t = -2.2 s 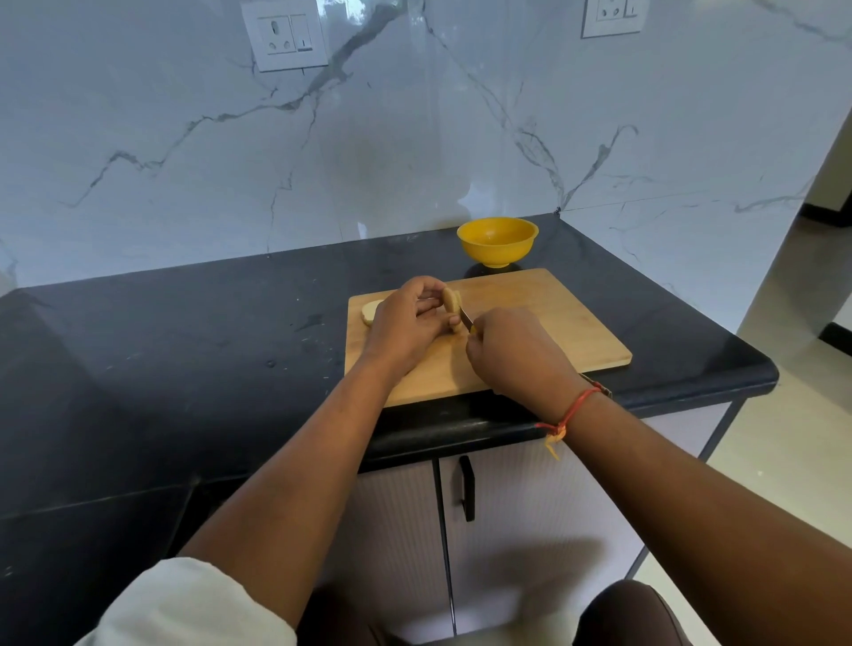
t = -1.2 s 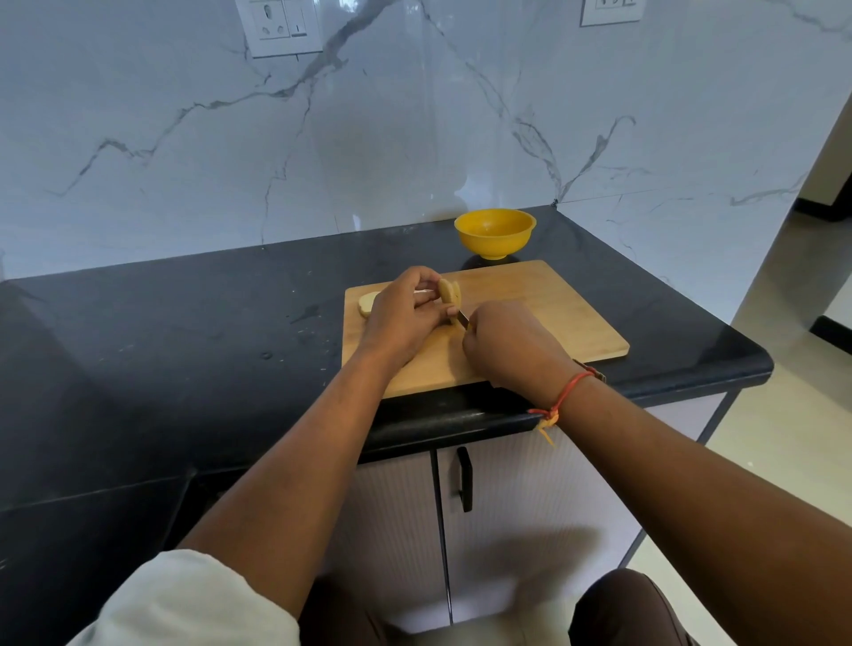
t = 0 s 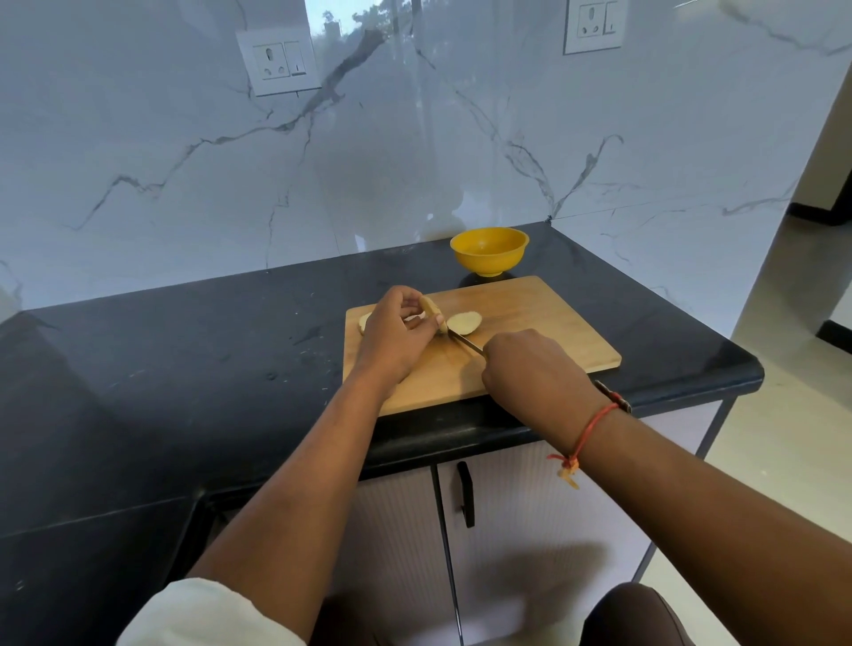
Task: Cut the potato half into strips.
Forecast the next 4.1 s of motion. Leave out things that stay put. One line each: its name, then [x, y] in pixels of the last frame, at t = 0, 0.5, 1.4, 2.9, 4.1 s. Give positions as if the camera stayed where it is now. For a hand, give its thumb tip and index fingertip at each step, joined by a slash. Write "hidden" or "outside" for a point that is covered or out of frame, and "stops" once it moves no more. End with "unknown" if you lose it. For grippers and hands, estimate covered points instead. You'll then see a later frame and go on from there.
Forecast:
small yellow-handled knife: [471, 346] [479, 336] [481, 301] [481, 315] [464, 326]
thick round potato slice: [433, 313] [436, 330] [411, 341] hidden hidden
left hand: [443, 316]/[423, 296] [426, 321]/[425, 301] [424, 345]/[423, 319] [457, 326]/[457, 323] [451, 320]/[448, 327]
right hand: [493, 371]/[494, 366] [490, 342]/[498, 352] [486, 311]/[481, 318] [489, 319]/[485, 326] [476, 333]/[477, 339]

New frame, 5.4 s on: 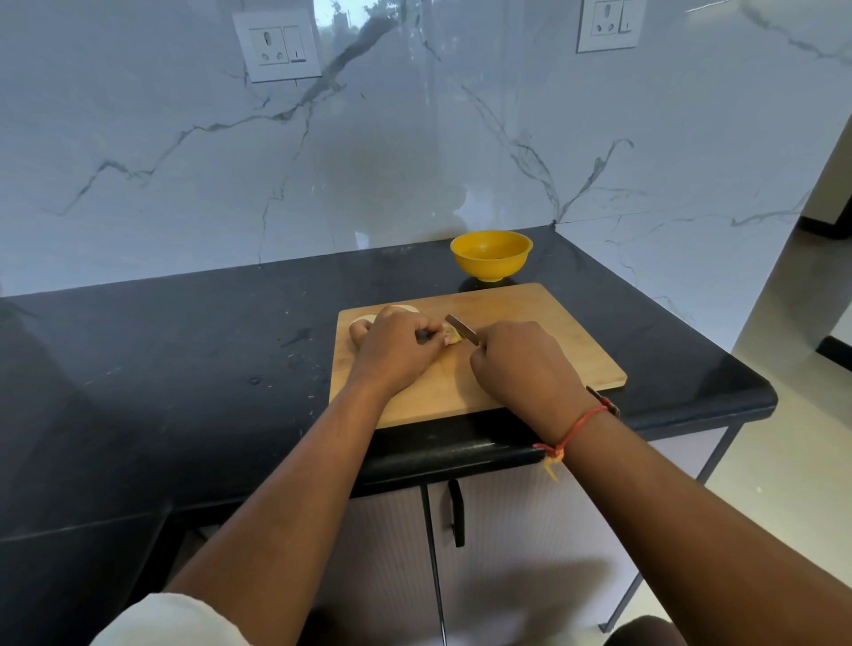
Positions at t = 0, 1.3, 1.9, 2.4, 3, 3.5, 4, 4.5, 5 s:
small yellow-handled knife: [469, 334] [454, 332] [472, 354] [455, 330] [444, 330] [460, 353] [458, 339] [443, 334] [438, 332]
right hand: [476, 338]/[477, 345] [463, 341]/[467, 352] [481, 369]/[478, 374] [465, 339]/[466, 348] [455, 338]/[456, 346] [471, 375]/[473, 372] [465, 349]/[466, 359] [454, 343]/[454, 353] [451, 345]/[451, 352]

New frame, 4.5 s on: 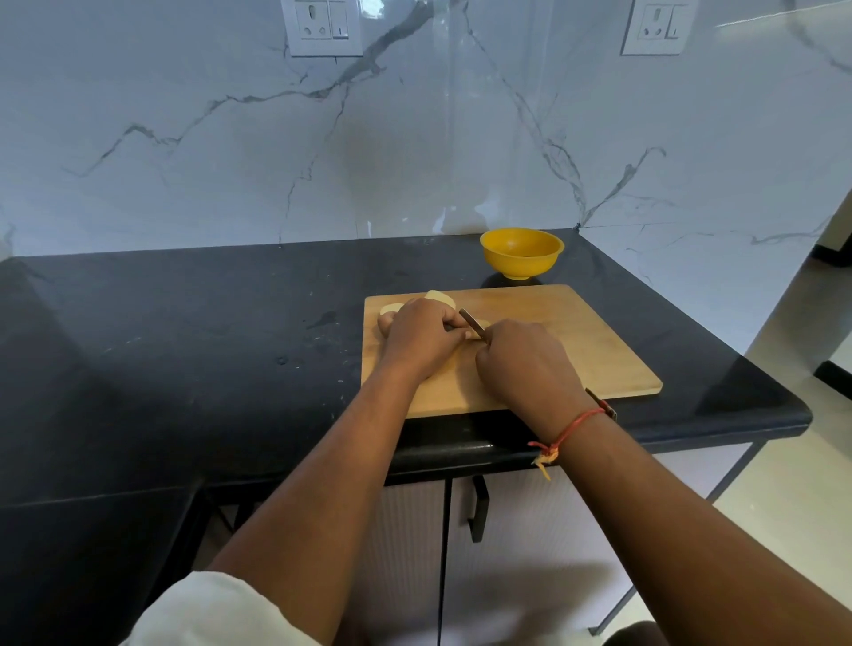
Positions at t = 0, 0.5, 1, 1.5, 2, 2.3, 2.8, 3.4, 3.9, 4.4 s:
small yellow-handled knife: [478, 328] [474, 326] [484, 337] [503, 348] [539, 304] [543, 308] [552, 301] [520, 313] stops
thin potato slice: [474, 333] [476, 329] [482, 329] [481, 328] [483, 329] [497, 325] [528, 308] hidden hidden [519, 308]
thick round potato slice: hidden hidden hidden hidden hidden hidden [427, 339] [432, 338] [467, 334] [485, 325]
left hand: [467, 323]/[469, 322] [468, 323]/[469, 325] [467, 321]/[467, 330] [466, 321]/[467, 323] [479, 328]/[487, 307] [497, 323]/[504, 310] [525, 305]/[535, 302] [436, 349]/[432, 322] [482, 341]/[468, 320] [498, 325]/[482, 305]
right hand: [489, 338]/[486, 348] [488, 340]/[484, 347] [499, 350]/[496, 355] [529, 362]/[511, 352] [548, 314]/[538, 322] [547, 314]/[539, 324] [554, 309]/[545, 317] [532, 321]/[522, 311] [527, 320]/[520, 307] [528, 320]/[522, 320]

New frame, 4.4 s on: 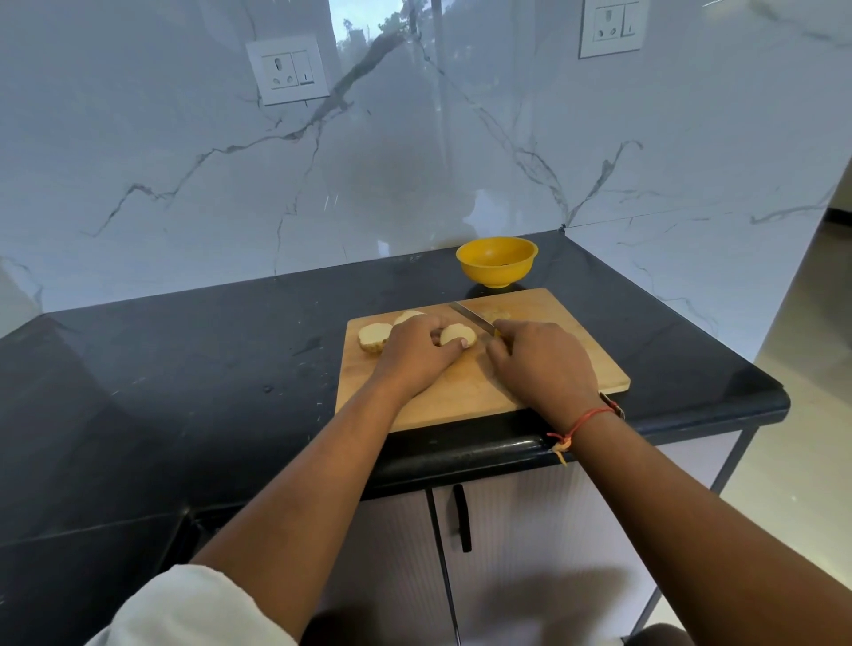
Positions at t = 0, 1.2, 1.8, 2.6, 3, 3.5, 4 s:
small yellow-handled knife: [482, 324] [472, 332] [476, 343] [491, 344] [472, 332] [465, 330] [482, 355]
right hand: [491, 329]/[490, 329] [485, 341]/[483, 345] [492, 357]/[488, 358] [505, 355]/[497, 354] [484, 335]/[483, 340] [478, 340]/[478, 344] [498, 381]/[490, 370]

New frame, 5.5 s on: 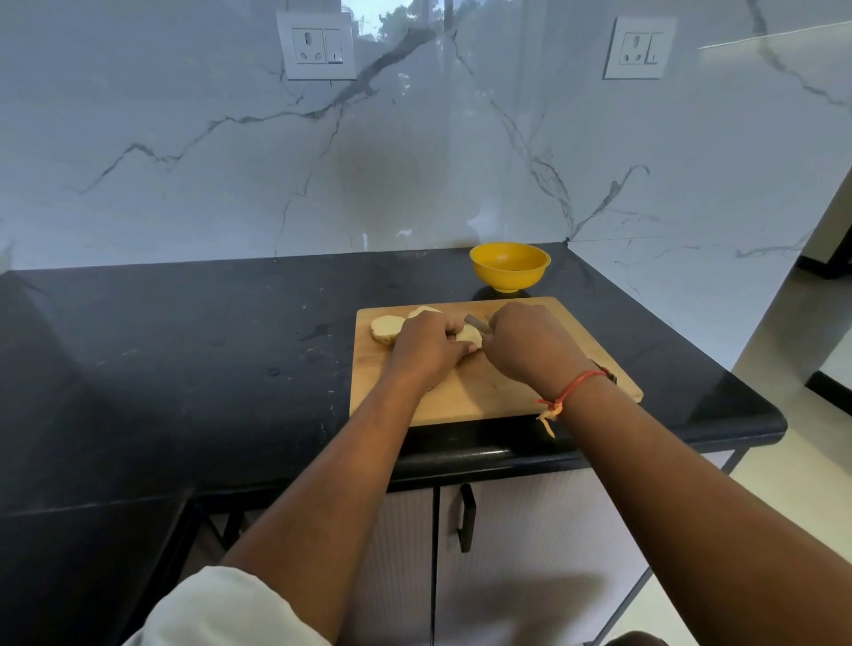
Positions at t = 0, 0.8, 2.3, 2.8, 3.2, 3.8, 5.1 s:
small yellow-handled knife: [481, 325] [493, 360] [475, 336] [492, 362] [485, 331] [470, 333] [474, 339]
right hand: [492, 326]/[499, 340] [507, 387]/[499, 378] [484, 344]/[486, 348] [507, 383]/[496, 373] [500, 341]/[493, 343] [484, 345]/[482, 352] [486, 346]/[481, 350]

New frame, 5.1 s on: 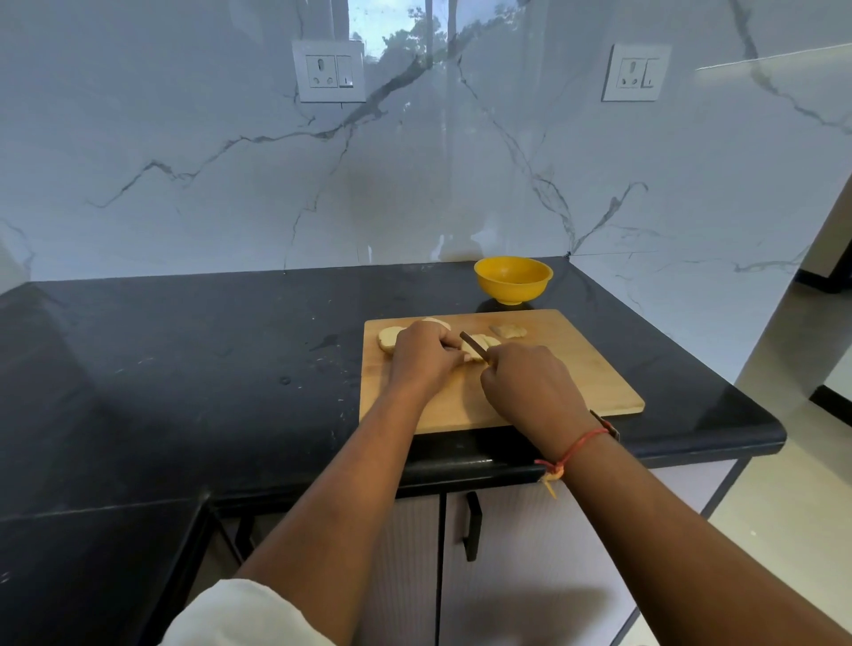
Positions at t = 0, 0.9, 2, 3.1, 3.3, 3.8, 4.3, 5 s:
small yellow-handled knife: [479, 349] [475, 354] [526, 328] [531, 323] [508, 332] [511, 334] [512, 335] [486, 350]
thick round potato slice: [478, 346] [479, 346] [483, 346] [529, 331] stops
rounded potato end piece: [435, 324] [435, 324] [435, 324] [435, 324] [445, 324] [472, 335] [469, 349] [466, 351]
left hand: [466, 351]/[462, 344] [464, 351]/[462, 346] [471, 357]/[464, 344] [498, 328]/[485, 313] [457, 337]/[439, 322] [473, 314]/[465, 312] [463, 342]/[461, 339] [465, 350]/[459, 352]
right hand: [491, 356]/[486, 359] [485, 368]/[483, 373] [544, 343]/[533, 342] [542, 340]/[533, 336] [520, 344]/[516, 338] [522, 344]/[516, 341] [521, 344]/[515, 343] [499, 355]/[492, 359]

